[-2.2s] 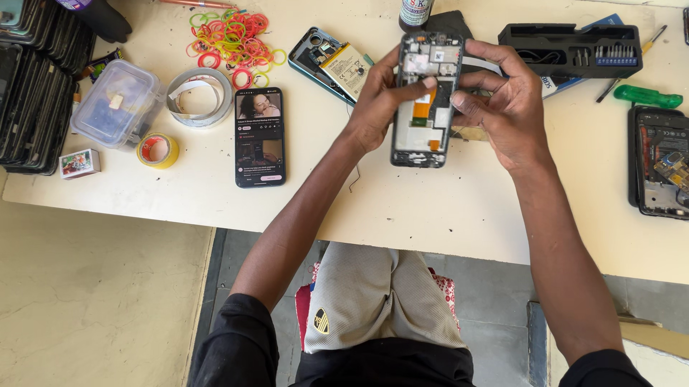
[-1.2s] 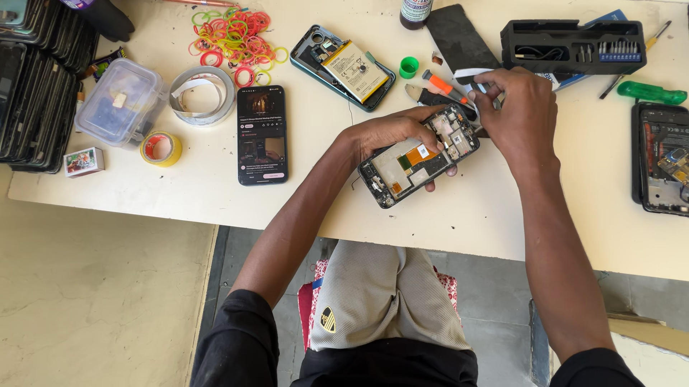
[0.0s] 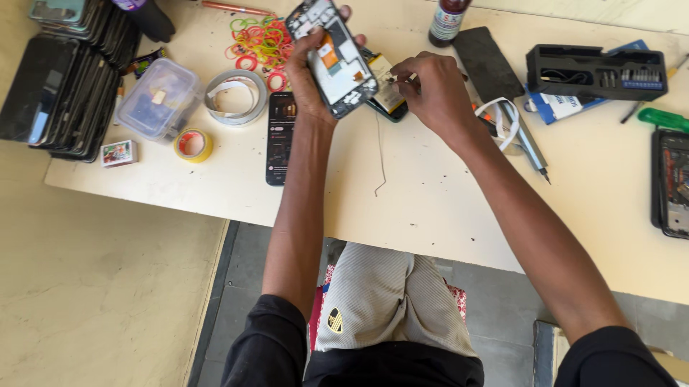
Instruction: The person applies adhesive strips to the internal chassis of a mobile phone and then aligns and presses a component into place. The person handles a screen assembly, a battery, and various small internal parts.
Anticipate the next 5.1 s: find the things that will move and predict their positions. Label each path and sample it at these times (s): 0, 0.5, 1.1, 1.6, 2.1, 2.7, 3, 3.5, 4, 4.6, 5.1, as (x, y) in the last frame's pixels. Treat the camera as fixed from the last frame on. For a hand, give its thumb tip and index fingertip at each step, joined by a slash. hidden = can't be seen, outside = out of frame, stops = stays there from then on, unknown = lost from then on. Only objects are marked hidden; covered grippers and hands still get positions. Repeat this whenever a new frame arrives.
phone chassis with orange flex cable: (332, 57) (363, 66) (425, 110) (443, 108) (444, 98) (447, 79) (444, 78) (445, 67) stops
small black phone component: (396, 77) (411, 96) (468, 118) (474, 118) (465, 118) (468, 115) (467, 116) (464, 116) (456, 119) (454, 126) hidden
left hand: (316, 29)/(333, 6) (315, 19)/(378, 11) (409, 49)/(453, 73) (446, 129)/(448, 76) (445, 134)/(442, 60) (444, 124)/(437, 56) (446, 124)/(438, 57) (447, 119)/(442, 48) (447, 117)/(444, 55) (457, 123)/(444, 60) (453, 124)/(443, 64)
right hand: (400, 83)/(395, 72) (416, 92)/(417, 86) (477, 120)/(476, 105) (482, 119)/(481, 109) (469, 122)/(471, 111) (469, 121)/(474, 110) (469, 121)/(471, 111) (473, 119)/(475, 107) (462, 125)/(463, 113) (459, 130)/(460, 119) (459, 130)/(466, 110)

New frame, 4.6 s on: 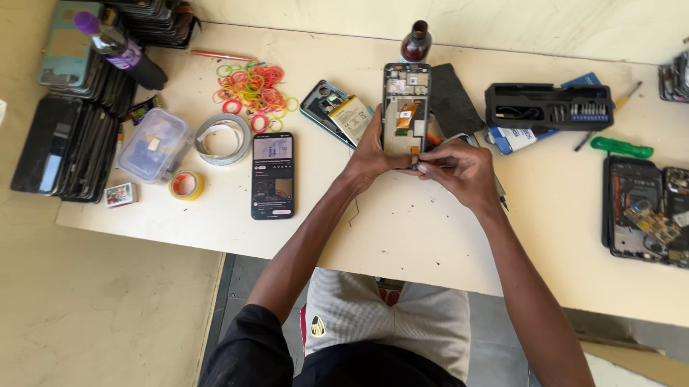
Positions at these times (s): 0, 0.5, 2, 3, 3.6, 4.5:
phone chassis with orange flex cable: (406, 116) (403, 114) (405, 117) (407, 146) (416, 157) (347, 124)
white battery with yellow edges: (351, 118) (351, 118) (351, 118) (351, 118) (351, 118) (389, 146)
teal phone housing: (336, 114) (336, 114) (336, 114) (336, 114) (336, 114) (371, 154)
left hand: (418, 161)/(406, 103) (416, 161)/(404, 106) (417, 164)/(406, 103) (411, 136)/(413, 127) (421, 153)/(435, 144) (356, 115)/(354, 108)
right hand: (422, 166)/(422, 155) (422, 166)/(427, 147) (425, 164)/(436, 136) (422, 194)/(429, 131) (453, 136)/(449, 132) (391, 184)/(398, 116)

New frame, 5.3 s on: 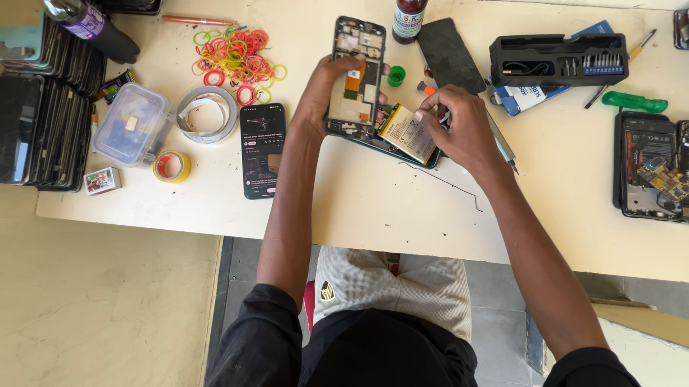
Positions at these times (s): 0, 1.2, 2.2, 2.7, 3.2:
phone chassis with orange flex cable: (355, 77) (390, 85) (388, 88) (393, 92) (395, 92)
white battery with yellow edges: (409, 133) (459, 109) (441, 107) (439, 128) (478, 93)
left hand: (360, 58)/(372, 58) (415, 101)/(413, 72) (416, 93)/(407, 75) (404, 90)/(414, 70) (396, 74)/(407, 66)
right hand: (415, 117)/(423, 112) (452, 99)/(430, 107) (439, 111)/(423, 102) (428, 126)/(429, 105) (476, 82)/(480, 69)

